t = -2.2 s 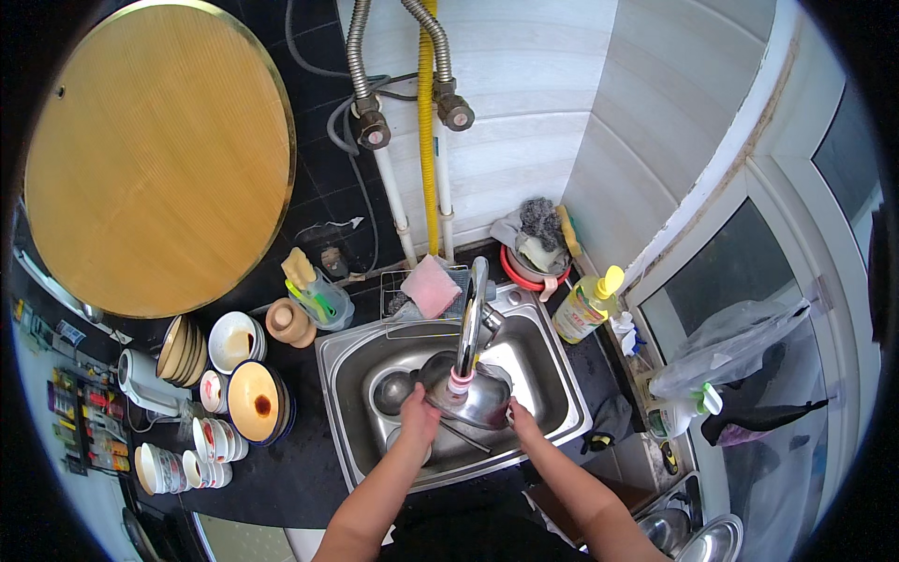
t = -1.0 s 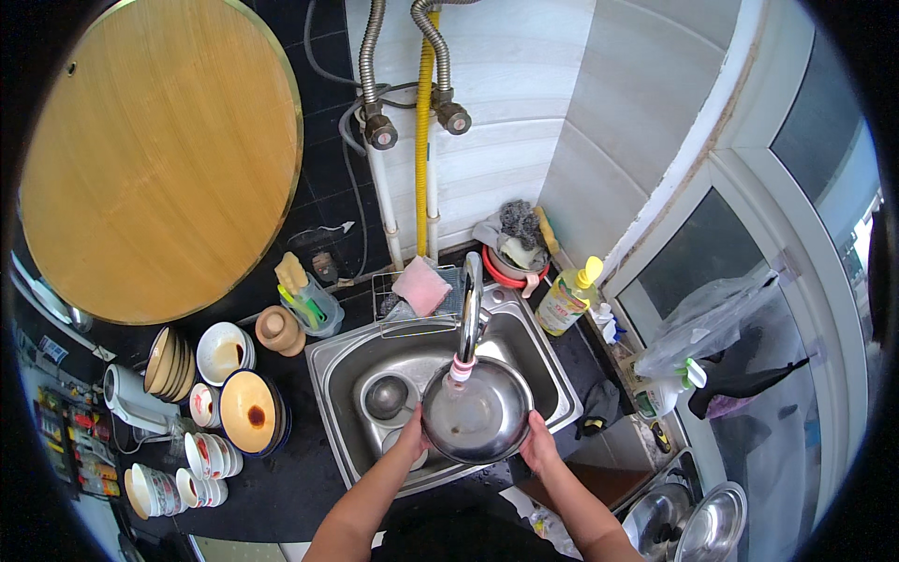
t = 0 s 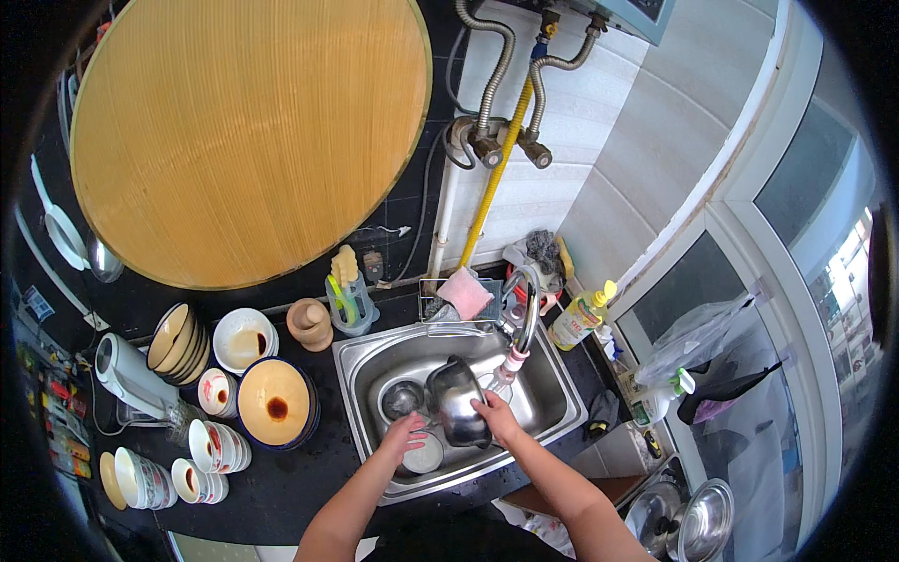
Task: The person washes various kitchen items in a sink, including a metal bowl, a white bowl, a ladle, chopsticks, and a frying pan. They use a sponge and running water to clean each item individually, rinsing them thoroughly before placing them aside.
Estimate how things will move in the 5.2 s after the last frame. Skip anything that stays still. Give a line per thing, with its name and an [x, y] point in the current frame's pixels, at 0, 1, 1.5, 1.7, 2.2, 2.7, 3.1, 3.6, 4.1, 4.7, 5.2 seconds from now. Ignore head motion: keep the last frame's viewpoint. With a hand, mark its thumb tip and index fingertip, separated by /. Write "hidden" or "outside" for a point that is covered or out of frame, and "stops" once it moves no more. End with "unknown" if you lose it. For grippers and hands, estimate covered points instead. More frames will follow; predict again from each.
large steel bowl: [459, 403] [455, 393] [476, 400] [487, 409] [472, 416] [545, 391] [701, 425] [735, 503] [718, 521] [714, 514] [714, 514]
left hand: [413, 411]/[421, 419] [427, 426]/[428, 421] [431, 425]/[433, 424] [439, 426]/[440, 435] [444, 406]/[432, 393] [537, 415]/[549, 397] [597, 395]/[607, 379] [603, 407]/[617, 390] [593, 409]/[608, 392] [524, 435]/[528, 418] [371, 474]/[364, 463]
right hand: [472, 401]/[470, 396] [524, 429]/[524, 417] [515, 419]/[516, 413] [515, 416]/[528, 405] [466, 440]/[454, 449] [517, 426]/[519, 430] [654, 457]/[659, 436] [706, 542]/[720, 541] [698, 556]/[709, 556] [648, 450]/[657, 435] [486, 448]/[481, 433]

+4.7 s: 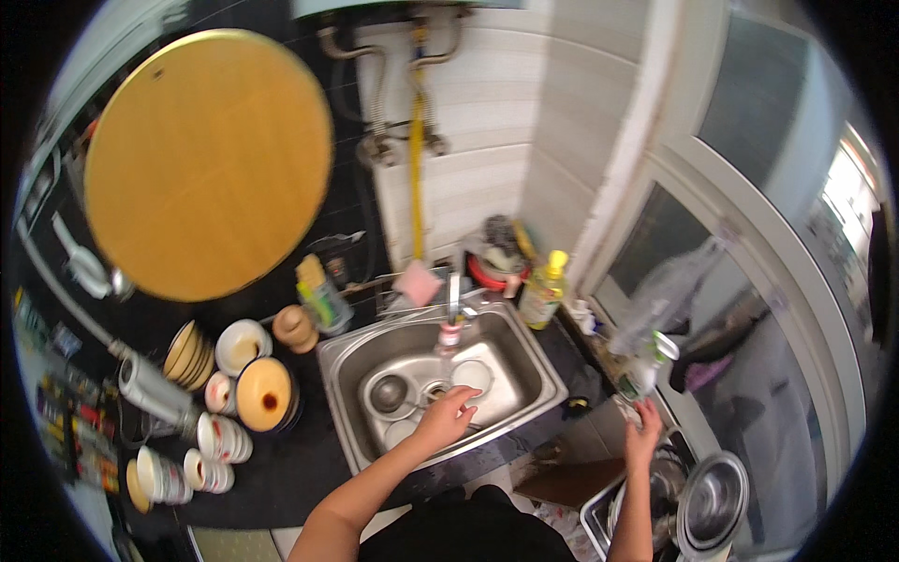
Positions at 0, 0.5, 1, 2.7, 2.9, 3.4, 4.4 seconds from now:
white patterned bowl: [472, 378] [472, 378] [472, 378] [447, 404] [441, 400] [438, 405] [443, 399]
left hand: [475, 409]/[479, 393] [346, 454]/[341, 445] [326, 436]/[330, 437] [439, 408]/[421, 403] [435, 407]/[415, 397] [449, 416]/[440, 396] [434, 393]/[434, 385]
right hand: [631, 423]/[639, 405] [463, 430]/[457, 416] [476, 427]/[474, 413] [446, 392]/[455, 390] [439, 393]/[445, 388] [454, 396]/[455, 393] [445, 362]/[441, 380]

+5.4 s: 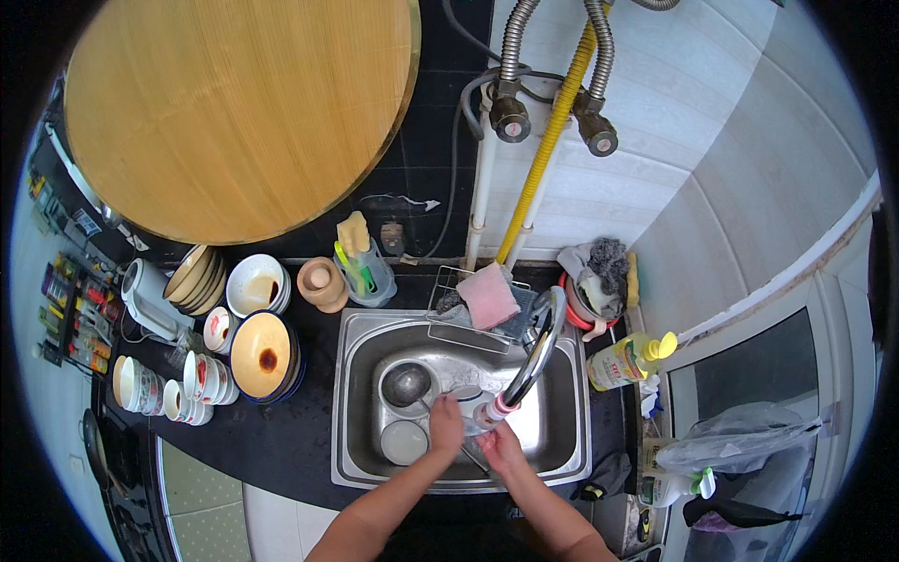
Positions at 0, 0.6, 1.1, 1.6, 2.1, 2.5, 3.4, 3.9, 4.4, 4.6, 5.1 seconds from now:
white patterned bowl: [468, 412] [472, 411] [464, 421] [472, 428] [473, 411] [465, 413] [458, 414] [461, 417] [407, 401] [389, 411] [323, 436]
left hand: [457, 400]/[455, 395] [471, 412]/[451, 394] [455, 403]/[455, 397] [468, 445]/[473, 433] [470, 430]/[473, 420] [460, 449]/[460, 446] [449, 425]/[450, 416] [448, 427]/[432, 397] [387, 419]/[379, 381] [367, 428]/[355, 391] [305, 450]/[287, 427]
right hand: [496, 414]/[486, 409] [494, 418]/[488, 408] [497, 411]/[481, 407] [469, 406]/[467, 400] [493, 392]/[475, 399] [480, 419]/[475, 413] [483, 425]/[484, 419] [477, 426]/[473, 421] [451, 442]/[451, 435] [434, 445]/[441, 439] [432, 442]/[438, 437]

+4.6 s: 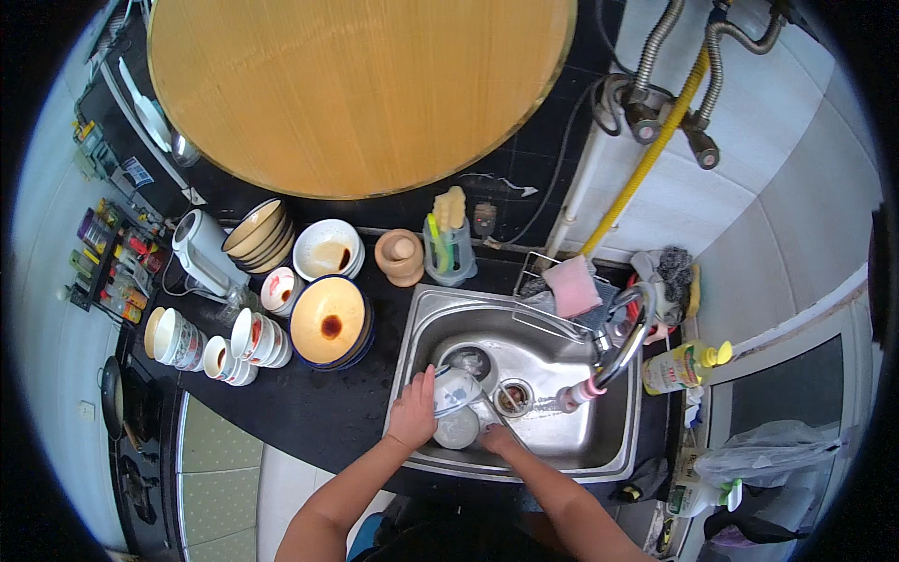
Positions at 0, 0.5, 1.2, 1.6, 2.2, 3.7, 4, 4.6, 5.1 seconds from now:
white patterned bowl: [454, 391] [377, 410] [352, 409] [341, 410] stops
white patterned bowl: [457, 429] [450, 425] [502, 411] [535, 405] [547, 424] [549, 396] [549, 402] [556, 404] [558, 405]
left hand: [430, 405]/[427, 367] [358, 423]/[343, 398] [334, 416]/[324, 411] [360, 408]/[356, 399] [520, 423]/[509, 408] [512, 434]/[530, 402] [501, 423]/[510, 417] [529, 421]/[527, 412] [521, 412]/[527, 404]
right hand: [479, 433]/[486, 428] [475, 429]/[481, 426] [523, 422]/[507, 426] [538, 412]/[521, 417] [540, 431]/[540, 426] [550, 405]/[558, 399] [549, 410]/[552, 413] [529, 378]/[536, 371] [554, 375]/[536, 380]

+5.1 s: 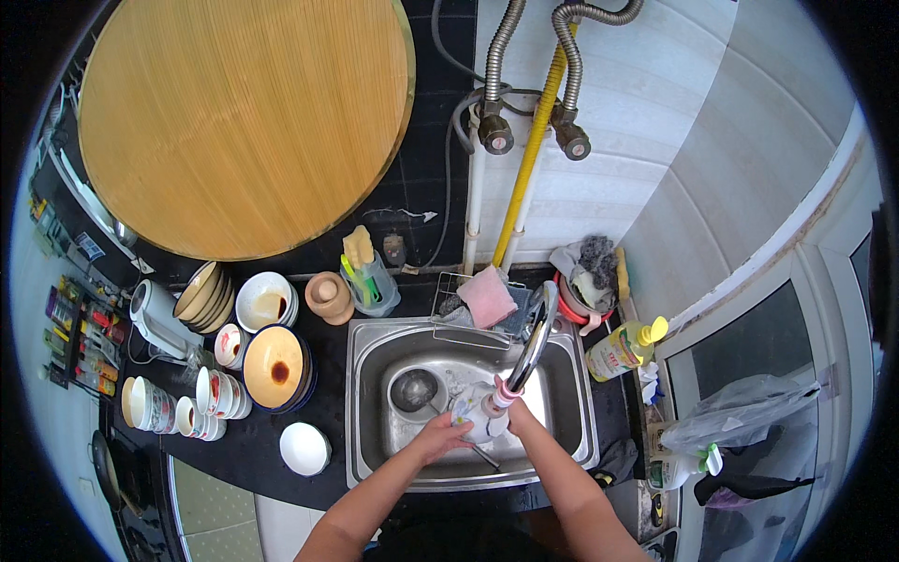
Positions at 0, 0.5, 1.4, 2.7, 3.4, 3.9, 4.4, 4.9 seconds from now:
white patterned bowl: [478, 412] [471, 409] [475, 415] [474, 409] [486, 418] [480, 418] [460, 410] [370, 425]
left hand: [467, 422]/[473, 414] [457, 412]/[469, 406] [467, 384]/[465, 385] [469, 416]/[453, 414] [466, 424]/[466, 415] [466, 416]/[470, 428] [445, 426]/[439, 397] [349, 445]/[341, 420]
right hand: [496, 382]/[482, 390] [484, 399]/[482, 395] [502, 415]/[495, 408] [473, 437]/[471, 426] [506, 423]/[513, 409] [504, 424]/[509, 418] [476, 427]/[472, 423] [470, 435]/[469, 425]

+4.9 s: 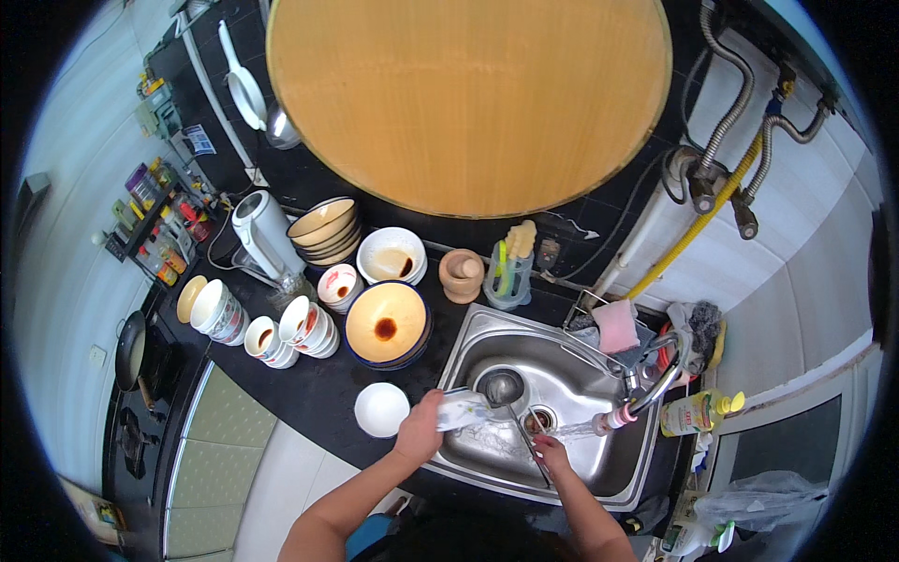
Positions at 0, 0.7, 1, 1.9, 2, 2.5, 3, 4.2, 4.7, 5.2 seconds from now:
white patterned bowl: [461, 409] [382, 411] stops
steel ladle: [501, 386] [500, 388] [499, 388] [547, 387] [554, 392] [565, 425] [560, 443] [552, 423] [545, 418] [549, 428]
pink sponge: [615, 325] [615, 325] [615, 325] [615, 325] [615, 325] [615, 325] [615, 325] [611, 319] [625, 398] [554, 405]
left hand: [436, 421]/[440, 396] [366, 415]/[355, 415] [364, 412]/[348, 412] [532, 438]/[530, 428] [521, 438]/[523, 427] [497, 452]/[502, 443] [494, 457]/[500, 445] [539, 436]/[532, 434] [532, 433]/[527, 429] [534, 454]/[539, 448]
right hand: [534, 446]/[535, 437] [541, 456]/[547, 445] [533, 457]/[542, 451] [527, 460]/[516, 458] [531, 460]/[524, 456] [559, 420]/[573, 412] [554, 415]/[566, 412] [607, 332]/[635, 311] [618, 401]/[631, 385] [547, 421]/[550, 405]

